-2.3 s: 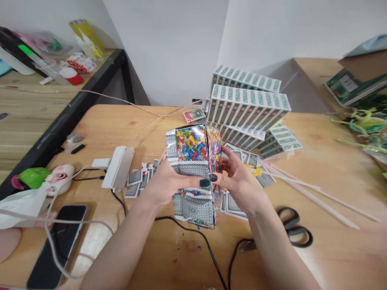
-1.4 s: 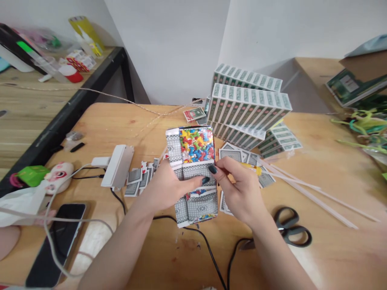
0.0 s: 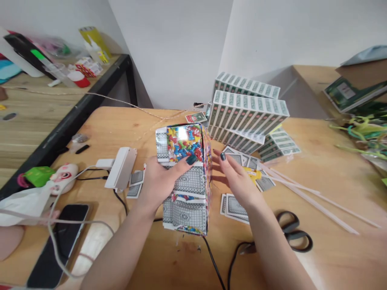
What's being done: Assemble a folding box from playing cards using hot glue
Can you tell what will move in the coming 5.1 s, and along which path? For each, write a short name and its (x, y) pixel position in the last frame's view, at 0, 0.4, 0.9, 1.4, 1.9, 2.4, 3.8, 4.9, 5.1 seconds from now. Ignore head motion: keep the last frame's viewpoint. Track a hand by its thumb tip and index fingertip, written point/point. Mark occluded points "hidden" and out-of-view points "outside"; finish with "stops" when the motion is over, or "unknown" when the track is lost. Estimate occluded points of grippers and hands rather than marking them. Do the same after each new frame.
colorful playing-card box: (185, 178) (188, 177) (186, 172) (185, 173) (176, 172) (188, 179) (171, 178) (173, 178) (175, 179)
gray-backed playing card: (237, 207) (237, 207) (237, 207) (237, 207) (235, 209) (237, 212) (245, 175) (213, 176) (211, 177)
left hand: (195, 160)/(192, 157) (190, 149)/(191, 156) (184, 147)/(186, 156) (178, 146)/(178, 157) (166, 142)/(173, 144) (171, 144)/(182, 142) (198, 177)/(206, 179) (201, 179)/(210, 180) (202, 181)/(212, 182)
right hand: (218, 156)/(211, 151) (208, 164)/(210, 149) (234, 189)/(230, 180) (244, 211)/(233, 200) (240, 208)/(233, 198) (232, 208)/(236, 206) (238, 170)/(239, 171) (210, 176)/(214, 163) (216, 171)/(218, 159)

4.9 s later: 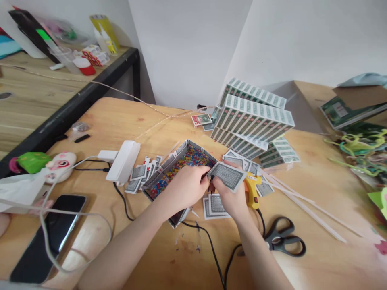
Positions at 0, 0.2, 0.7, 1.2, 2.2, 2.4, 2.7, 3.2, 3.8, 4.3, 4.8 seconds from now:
colorful playing-card box: (178, 176) (180, 176) (179, 176) (180, 174) (181, 174) (181, 174) (181, 174) (182, 174) (181, 173) (187, 186) (185, 191)
gray-backed playing card: (227, 175) (225, 176) (215, 174) (220, 172) (210, 176) (221, 176) (223, 182) (221, 180) (220, 181) (216, 168) (209, 168)
left hand: (206, 178)/(215, 181) (207, 180)/(216, 182) (206, 186)/(216, 187) (204, 187)/(214, 187) (204, 187)/(211, 192) (204, 185)/(213, 187) (205, 186)/(210, 189) (204, 187)/(211, 187) (203, 184)/(209, 187) (201, 181)/(208, 176) (199, 170)/(198, 173)
right hand: (215, 177)/(219, 164) (221, 172)/(223, 161) (214, 174)/(219, 158) (219, 173)/(235, 153) (214, 175)/(218, 155) (219, 177)/(232, 159) (218, 174)/(218, 179) (218, 172)/(216, 174) (217, 174)/(216, 178) (220, 166)/(224, 176) (216, 164)/(219, 173)

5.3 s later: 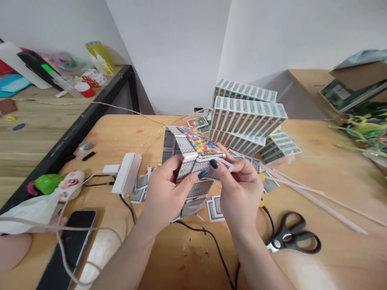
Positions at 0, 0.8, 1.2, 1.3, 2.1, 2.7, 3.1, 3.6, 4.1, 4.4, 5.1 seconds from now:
colorful playing-card box: (191, 170) (190, 164) (189, 159) (188, 159) (197, 209) (210, 202) (230, 181) (231, 186) (231, 190) (234, 191) (237, 193)
gray-backed playing card: (204, 169) (207, 175) (204, 178) (203, 179) (193, 191) (203, 167) (200, 164) (200, 162) (199, 159) (200, 160) (201, 164)
left hand: (199, 171)/(201, 157) (203, 174)/(207, 166) (199, 175)/(200, 165) (198, 175)/(198, 166) (183, 160)/(188, 166) (208, 180)/(191, 150) (203, 167)/(212, 152) (203, 169)/(203, 151) (202, 164)/(204, 147) (203, 165)/(207, 152) (202, 164)/(209, 154)
right hand: (215, 163)/(229, 177) (217, 170)/(231, 183) (214, 173)/(230, 187) (214, 172)/(229, 188) (225, 178)/(214, 155) (234, 167)/(222, 149) (239, 166)/(262, 135) (237, 170)/(258, 136) (236, 167)/(257, 137) (237, 169)/(253, 141) (238, 171)/(256, 140)

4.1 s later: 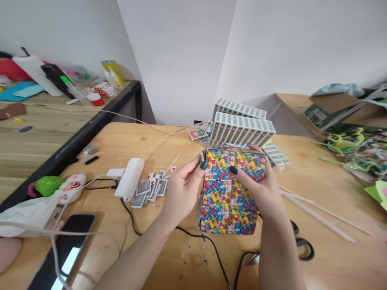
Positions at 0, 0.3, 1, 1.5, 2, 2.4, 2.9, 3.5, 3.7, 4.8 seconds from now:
colorful playing-card box: (230, 191) (233, 192) (236, 193) (234, 192) (239, 187) (240, 189) (235, 188) (239, 195) (235, 195) (225, 191)
left hand: (206, 166)/(207, 153) (206, 167)/(209, 157) (206, 166)/(211, 158) (201, 169)/(206, 165) (201, 165)/(204, 155) (196, 167)/(199, 160) (194, 163)/(198, 156) (194, 170)/(204, 160) (195, 167)/(201, 160) (195, 162)/(196, 153)
right hand: (234, 171)/(251, 146) (235, 172)/(248, 149) (236, 174)/(250, 149) (232, 175)/(248, 150) (238, 180)/(264, 146) (238, 178)/(263, 145) unknown

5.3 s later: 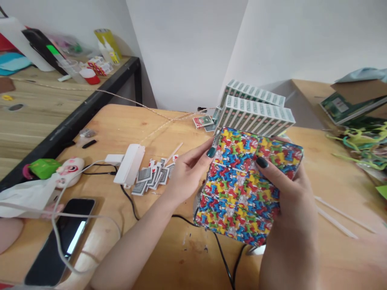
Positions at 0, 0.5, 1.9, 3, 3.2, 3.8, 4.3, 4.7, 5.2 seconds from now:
colorful playing-card box: (247, 185) (247, 187) (246, 188) (242, 181) (238, 180) (245, 194) (240, 197) (241, 198) (249, 183)
left hand: (215, 154)/(216, 140) (213, 154)/(219, 149) (212, 157)/(214, 147) (207, 154)/(208, 166) (203, 155)/(205, 166) (211, 159)/(209, 147) (214, 154)/(207, 133) (217, 158)/(206, 135) (213, 155)/(222, 157)
right hand: (258, 159)/(276, 138) (256, 161)/(276, 137) (251, 161)/(273, 140) (247, 161)/(273, 139) (241, 164)/(267, 140) (262, 158)/(259, 147) (256, 158)/(253, 147) (256, 161)/(253, 154) (265, 155)/(273, 140)

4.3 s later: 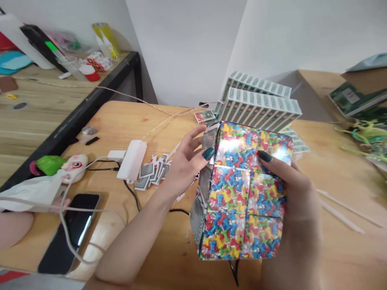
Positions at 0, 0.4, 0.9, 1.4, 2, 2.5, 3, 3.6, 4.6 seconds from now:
colorful playing-card box: (242, 191) (243, 192) (251, 177) (252, 180) (256, 179) (247, 185) (245, 187) (206, 181) (210, 189)
gray-backed playing card: (209, 147) (209, 149) hidden hidden hidden (211, 146) (208, 151) (210, 156) (210, 158)
left hand: (215, 147)/(209, 127) (218, 151)/(207, 129) (214, 149)/(224, 151) (211, 158)/(223, 151) (214, 157)/(221, 146) (217, 151)/(208, 154) (215, 156)/(201, 142) (211, 152)/(196, 130) (196, 146)/(200, 138)
right hand: (259, 151)/(256, 140) (259, 154)/(256, 147) (268, 147)/(278, 133) (263, 153)/(279, 134) (265, 154)/(284, 133) (262, 151)/(262, 138) (258, 153)/(259, 140) (228, 159)/(225, 137) (222, 152)/(215, 145)

